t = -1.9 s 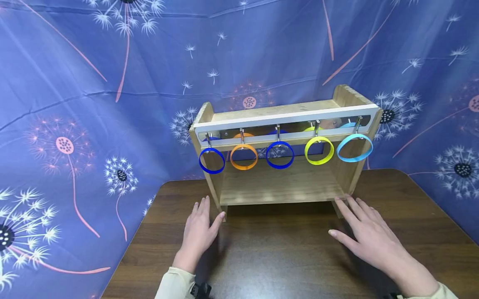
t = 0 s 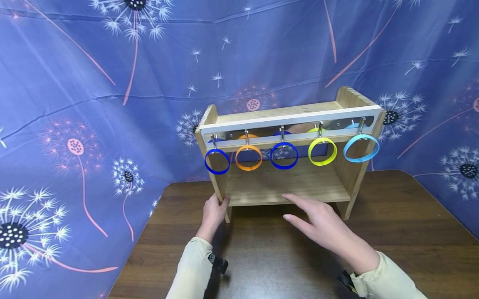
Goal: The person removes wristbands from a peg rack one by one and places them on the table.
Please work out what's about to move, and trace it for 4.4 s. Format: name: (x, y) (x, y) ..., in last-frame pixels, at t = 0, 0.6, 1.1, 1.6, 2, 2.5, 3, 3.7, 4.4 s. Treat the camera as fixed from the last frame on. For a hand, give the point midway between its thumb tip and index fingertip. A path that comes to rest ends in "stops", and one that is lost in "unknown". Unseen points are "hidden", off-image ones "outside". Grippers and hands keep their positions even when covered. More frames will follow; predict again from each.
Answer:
right hand: (290, 208) (269, 199) (249, 189) (239, 180) (235, 175) (233, 170) (231, 167) (229, 169) (235, 168)

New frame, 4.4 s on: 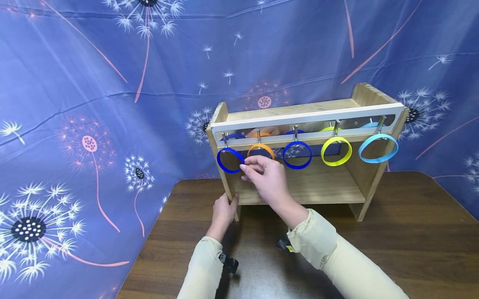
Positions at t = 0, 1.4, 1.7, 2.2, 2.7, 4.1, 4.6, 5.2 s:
dark blue silicone wristband: (231, 160) (234, 161) (234, 161) (231, 161) (239, 170) (257, 207) (254, 215) (250, 219)
right hand: (246, 167) (253, 169) (252, 167) (248, 166) (257, 175) (272, 212) (269, 219) (264, 223)

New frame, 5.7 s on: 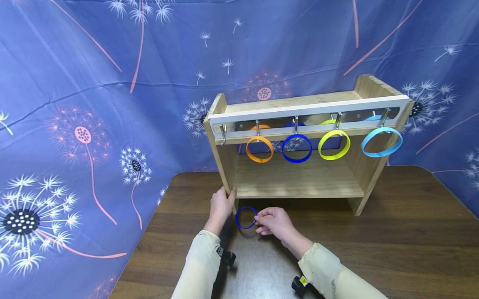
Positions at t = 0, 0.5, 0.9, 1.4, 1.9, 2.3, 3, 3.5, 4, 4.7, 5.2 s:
dark blue silicone wristband: (246, 218) (245, 222) (246, 227) stops
right hand: (260, 220) (259, 225) (258, 230) (262, 230) (269, 221) (274, 208) (281, 180) (279, 167) (276, 161) stops

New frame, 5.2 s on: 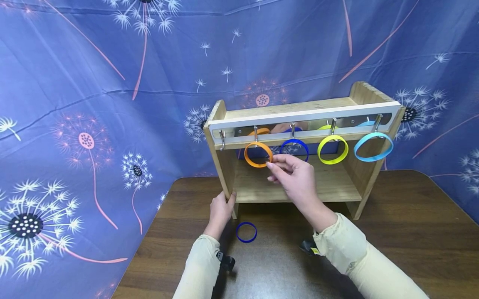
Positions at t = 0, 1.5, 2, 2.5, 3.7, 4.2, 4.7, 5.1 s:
orange silicone wristband: (258, 154) (253, 163) (258, 174) (266, 188) (270, 219) (268, 226) (268, 229) (269, 230)
right hand: (273, 163) (271, 167) (274, 179) (282, 193) (285, 221) (282, 228) (282, 232) (283, 234)

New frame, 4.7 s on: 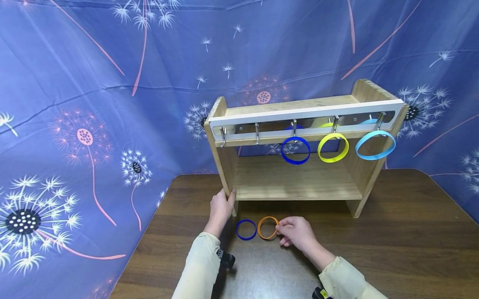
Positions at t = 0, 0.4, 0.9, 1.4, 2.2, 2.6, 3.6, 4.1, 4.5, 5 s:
right hand: (282, 230) (283, 232) (285, 233) (289, 225) (302, 196) (306, 184) (308, 165) (309, 163) (310, 163) (314, 162)

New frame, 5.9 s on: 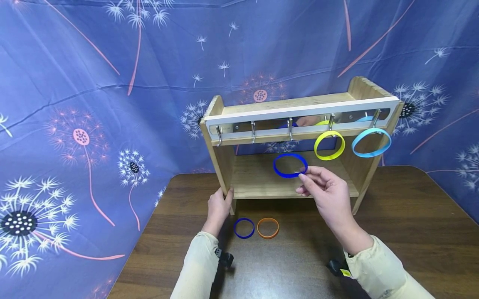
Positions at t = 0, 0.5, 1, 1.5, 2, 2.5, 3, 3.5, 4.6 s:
dark blue silicone wristband: (290, 165) (290, 175) (296, 186) (299, 202) (297, 215) (293, 224) (291, 229) stops
right hand: (307, 175) (307, 184) (313, 196) (315, 211) (313, 223) (308, 230) (306, 233) (308, 234) (323, 212)

